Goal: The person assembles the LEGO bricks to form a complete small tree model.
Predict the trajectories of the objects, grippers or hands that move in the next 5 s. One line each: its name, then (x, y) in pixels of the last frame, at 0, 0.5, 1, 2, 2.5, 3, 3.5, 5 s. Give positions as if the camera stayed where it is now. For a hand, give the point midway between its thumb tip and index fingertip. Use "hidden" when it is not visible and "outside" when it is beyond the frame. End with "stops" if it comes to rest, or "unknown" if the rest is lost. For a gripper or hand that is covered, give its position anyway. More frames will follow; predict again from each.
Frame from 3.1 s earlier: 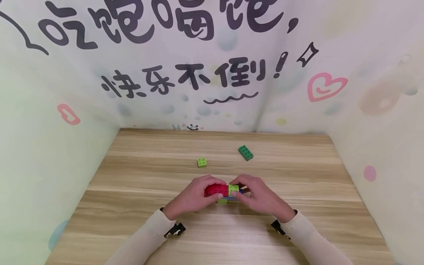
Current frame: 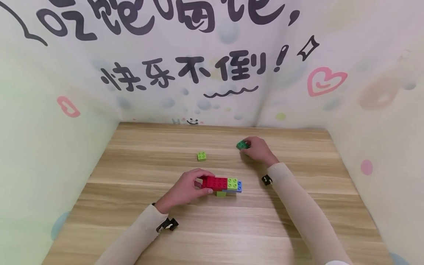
dark green rectangular brick: (243, 146) (240, 148) (234, 154) (222, 178) stops
left hand: (213, 184) (213, 183) (213, 183) (213, 184) (213, 184) (216, 181) (216, 181) (203, 156)
right hand: (241, 146) (238, 147) (231, 154) (218, 177) (218, 181) (218, 183) (219, 185) (225, 184)

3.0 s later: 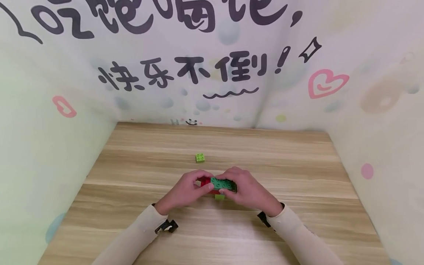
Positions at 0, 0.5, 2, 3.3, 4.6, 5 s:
small lime green square brick: (200, 158) (200, 158) (200, 157) (205, 160) (221, 182) (221, 182)
left hand: (215, 183) (215, 184) (202, 158) (206, 160) (222, 184) (222, 184)

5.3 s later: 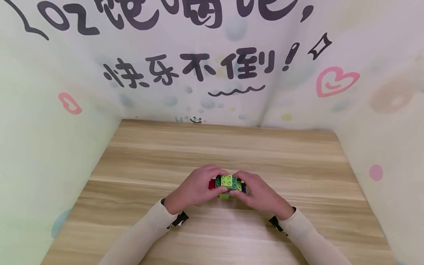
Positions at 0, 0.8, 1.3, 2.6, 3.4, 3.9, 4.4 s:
red, blue and lime LEGO tree assembly: (225, 191) (224, 190) (225, 187) (227, 189) (226, 170) (228, 162) (226, 165)
small lime green square brick: (239, 185) (238, 185) (237, 183) hidden (237, 165) (238, 157) (236, 161)
dark green rectangular brick: (234, 183) (227, 187) (227, 181) hidden (226, 160) (229, 152) (227, 156)
small lime green square brick: (227, 180) (226, 181) (227, 173) hidden (226, 154) (229, 147) (228, 151)
left hand: (227, 183) (215, 185) (216, 182) (223, 169) (218, 167) (221, 157) (219, 159)
right hand: (228, 188) (233, 185) (234, 180) (230, 177) (238, 167) (239, 159) (236, 163)

